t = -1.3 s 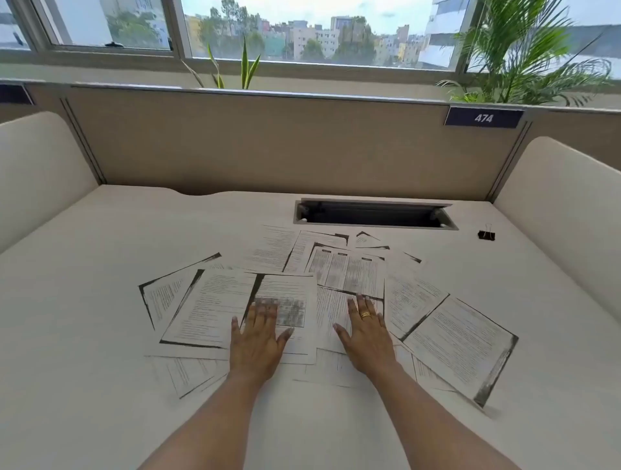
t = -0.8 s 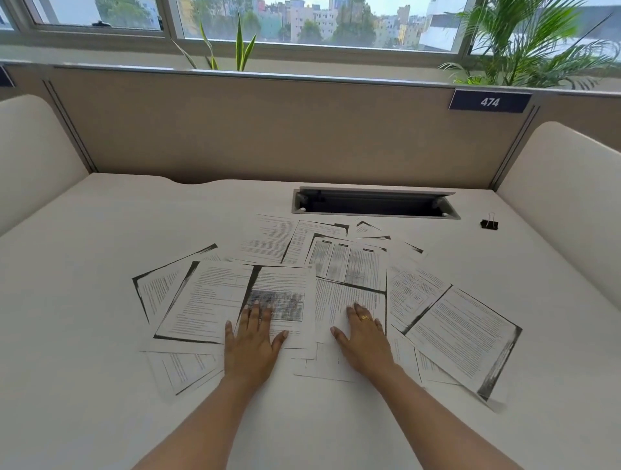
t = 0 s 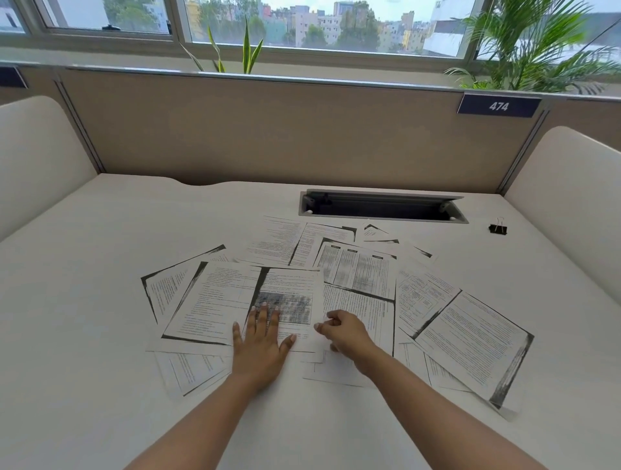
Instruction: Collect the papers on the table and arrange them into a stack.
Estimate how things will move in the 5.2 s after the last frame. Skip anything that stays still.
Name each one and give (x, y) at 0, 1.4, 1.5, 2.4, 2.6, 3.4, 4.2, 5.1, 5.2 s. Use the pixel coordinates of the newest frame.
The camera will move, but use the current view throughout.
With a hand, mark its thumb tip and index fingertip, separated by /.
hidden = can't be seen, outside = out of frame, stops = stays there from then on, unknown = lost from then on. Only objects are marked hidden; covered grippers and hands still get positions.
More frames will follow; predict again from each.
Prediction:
printed sheet with dark photo: (249, 307) (290, 257) (305, 253) (320, 270) (304, 273) (285, 303) (286, 301) (278, 301) (276, 301)
printed sheet with three tables: (357, 292) (357, 292) (357, 292) (357, 292) (357, 292) (357, 292) (357, 292) (372, 292) (372, 291)
left hand: (293, 336)/(273, 302) (301, 268)/(281, 252) (270, 261)/(242, 245) (257, 279)/(261, 262) (238, 273)/(242, 264) (224, 303)/(227, 294) (222, 302)/(226, 292) (219, 304)/(222, 295) (217, 304)/(220, 294)
right hand: (314, 323)/(326, 314) (365, 284)/(363, 277) (382, 285)/(379, 277) (411, 292)/(406, 287) (403, 304)/(397, 302) (368, 337)/(394, 315) (366, 337)/(399, 318) (359, 333)/(397, 315) (359, 332)/(402, 312)

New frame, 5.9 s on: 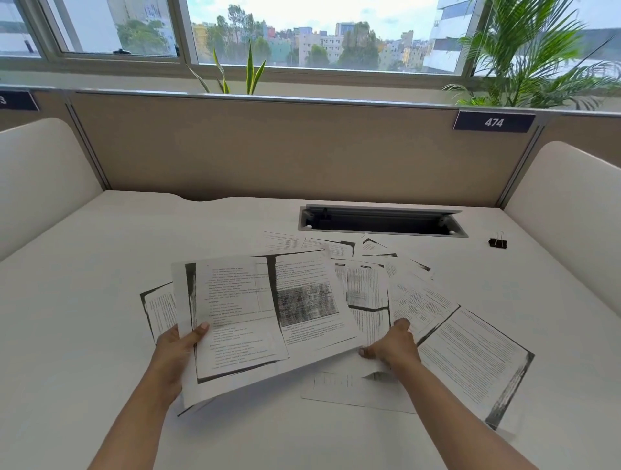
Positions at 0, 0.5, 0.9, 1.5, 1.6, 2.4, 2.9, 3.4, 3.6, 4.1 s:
printed sheet with dark photo: (270, 318) (272, 333) (280, 347) (220, 376) (217, 377) (249, 405) (281, 347) (317, 283) (319, 282) (326, 305)
printed sheet with three tables: (364, 307) (378, 244) (336, 244) (330, 359) (327, 359) (311, 328) (326, 305) (333, 328) (335, 339) (337, 320)
left hand: (210, 323)/(213, 313) (214, 333)/(216, 324) (228, 337)/(233, 329) (214, 326)/(237, 340) (226, 329)/(244, 342) (238, 335)/(247, 327) (258, 328)/(263, 304) (263, 327)/(266, 313) (247, 317)/(263, 319) (250, 304)/(268, 298)
right hand: (359, 353)/(395, 327) (426, 264)/(428, 258) (397, 253)/(399, 246) (385, 319)/(383, 315) (379, 314)/(377, 309) (367, 304)/(384, 291) (383, 315)/(375, 295) (399, 307)/(406, 263) (391, 307)/(395, 263) (392, 293)/(388, 290)

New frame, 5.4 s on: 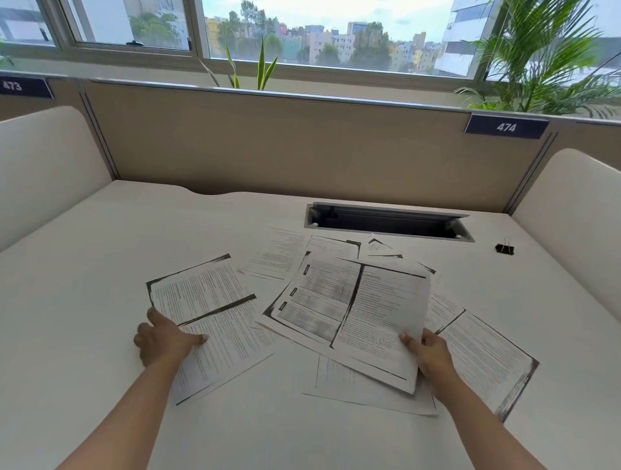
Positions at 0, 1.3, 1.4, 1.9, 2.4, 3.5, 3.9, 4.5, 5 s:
printed sheet with three tables: (349, 312) (349, 313) (349, 313) (365, 308) (400, 315) hidden hidden hidden hidden
printed text sheet with black borders: (212, 318) (158, 275) (182, 270) (274, 288) (314, 293) (319, 326) (326, 329) (334, 292) (309, 293)
left hand: (208, 339)/(149, 312) (158, 292)/(141, 281) (179, 289)/(165, 278) (267, 313)/(256, 303) (291, 307)/(291, 334) (250, 315)/(263, 322) (265, 327)/(271, 318) (275, 310)/(272, 288) (253, 307)/(252, 295)
right hand: (399, 333)/(399, 327) (399, 334)/(399, 327) (399, 334)/(399, 326) (388, 326)/(384, 319) (392, 328)/(388, 321) (397, 325)/(382, 327) (393, 319)/(378, 325) (380, 317)/(385, 302) (391, 330)/(394, 314)

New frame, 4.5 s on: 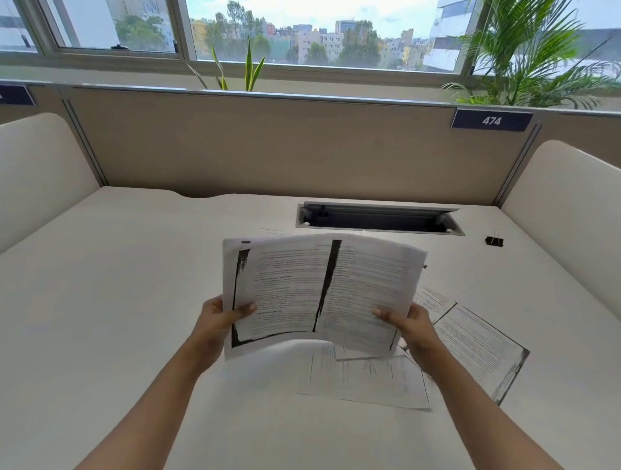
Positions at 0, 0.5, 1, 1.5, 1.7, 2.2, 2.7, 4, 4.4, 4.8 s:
printed text sheet with black borders: (323, 291) (299, 293) (277, 308) (275, 308) (276, 307) (289, 311) (246, 287) hidden hidden hidden
printed sheet with flowchart: (448, 328) (448, 328) (442, 325) (441, 325) (447, 328) (403, 334) (324, 330) (322, 349) (315, 342) (316, 322)
left hand: (263, 311)/(261, 290) (243, 309)/(243, 297) (227, 326)/(225, 318) (226, 329)/(224, 321) (226, 329)/(224, 321) (238, 329)/(239, 321) (248, 344)/(254, 340) (248, 330)/(257, 339) (253, 345)/(259, 340) (250, 333)/(255, 324)
right hand: (371, 314)/(375, 299) (383, 326)/(386, 311) (390, 329)/(398, 313) (411, 334)/(401, 318) (416, 327)/(406, 316) (380, 300)/(378, 312) (357, 287)/(345, 296) (392, 321)/(394, 320) (385, 323)/(385, 324) (379, 305)/(394, 305)

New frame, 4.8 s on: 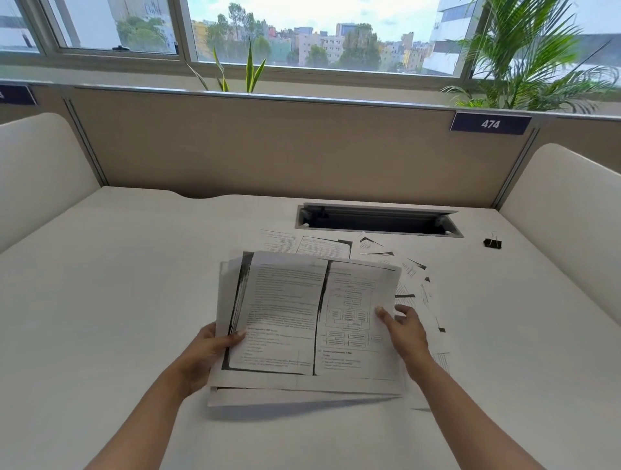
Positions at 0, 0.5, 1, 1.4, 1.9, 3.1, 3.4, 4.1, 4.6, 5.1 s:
printed sheet with flowchart: (315, 322) (309, 292) (309, 301) (329, 322) (330, 337) (331, 338) (331, 330) (335, 321) (371, 358) hidden
printed two-page text sheet: (297, 245) (297, 245) (297, 245) (297, 245) (297, 245) (299, 225) (294, 193) (321, 189) (323, 260) (316, 295)
left hand: (249, 333)/(254, 324) (250, 320)/(247, 297) (246, 316)/(251, 303) (245, 308)/(238, 301) (255, 282)/(236, 277) (252, 238)/(250, 236) (257, 179)/(260, 174) (322, 141)/(332, 145) (346, 182)/(353, 182) (340, 244)/(347, 244)
right hand: (378, 306)/(393, 306) (372, 295)/(368, 282) (368, 305)/(365, 299) (388, 323)/(385, 316) (384, 331)/(383, 325) (386, 329)/(382, 323) (383, 324)/(382, 320) (390, 317)/(385, 310) (378, 311)/(379, 304) (386, 316)/(374, 318)

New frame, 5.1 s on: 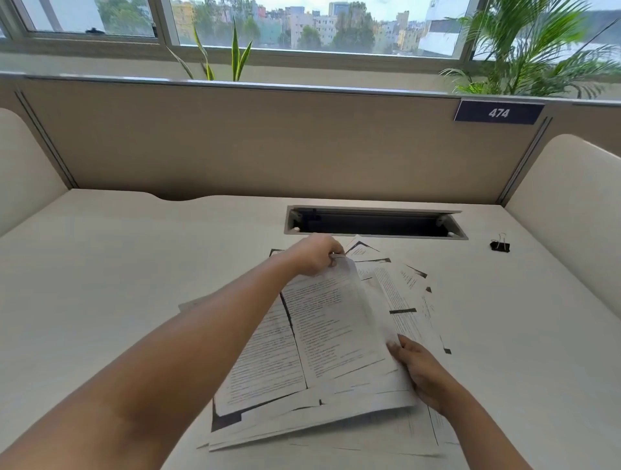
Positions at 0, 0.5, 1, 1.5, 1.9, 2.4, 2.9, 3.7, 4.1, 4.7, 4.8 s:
printed two-page text sheet: (301, 339) (308, 351) (328, 309) (322, 282) (329, 306) (285, 310) (270, 323) (271, 329) (269, 338) (234, 373) (228, 381)
printed sheet with dense text: (393, 305) (393, 305) (393, 305) (393, 305) (393, 305) (393, 305) (393, 305) (373, 321) (357, 250) (282, 334) (288, 357)
left hand: (332, 260)/(340, 259) (338, 274)/(347, 264) (260, 279)/(230, 255) (256, 290)/(251, 272) (265, 332)/(267, 293) (228, 315)/(229, 309) (215, 332)/(213, 325) (215, 339)/(209, 333) (214, 346)/(207, 340) (220, 338)/(221, 340) (218, 340)/(224, 342)
right hand: (385, 342)/(372, 341) (369, 348)/(366, 340) (396, 333)/(388, 317) (382, 319)/(381, 304) (374, 334)/(375, 311) (364, 328)/(370, 318) (381, 341)/(420, 312) (415, 308)/(419, 300) (429, 246)/(428, 241) (372, 261)/(365, 264) (366, 276)/(359, 278)

